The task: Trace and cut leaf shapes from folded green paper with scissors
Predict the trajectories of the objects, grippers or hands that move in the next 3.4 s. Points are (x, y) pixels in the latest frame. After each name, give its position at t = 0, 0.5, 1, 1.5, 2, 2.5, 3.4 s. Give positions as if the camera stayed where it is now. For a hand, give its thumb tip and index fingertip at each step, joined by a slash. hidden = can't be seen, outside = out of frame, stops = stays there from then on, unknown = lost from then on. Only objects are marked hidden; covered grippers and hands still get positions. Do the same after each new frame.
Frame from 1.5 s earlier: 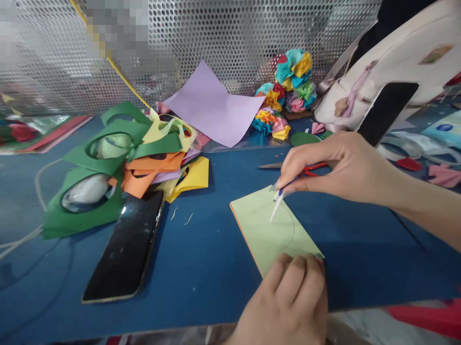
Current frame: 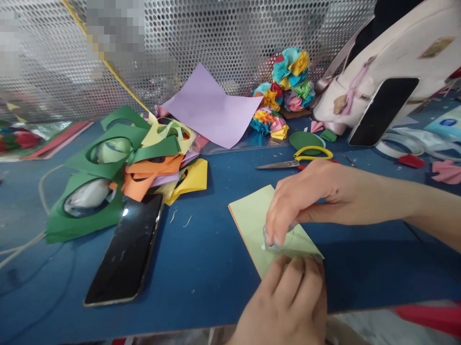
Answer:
white and blue drawing compass: (267, 239) (279, 250) (254, 226) (257, 202) (294, 215) (295, 151) (293, 152)
left hand: (318, 295)/(321, 265) (319, 296)/(323, 268) (317, 293)/(322, 263) (316, 291)/(322, 261) (322, 297)/(324, 262) (332, 306)/(325, 265) (322, 309)/(321, 276)
right hand: (285, 225)/(280, 254) (299, 232)/(298, 271) (252, 209)/(239, 222) (256, 195)/(259, 200) (277, 206)/(301, 205) (301, 129)/(308, 137) (292, 220)/(303, 225)

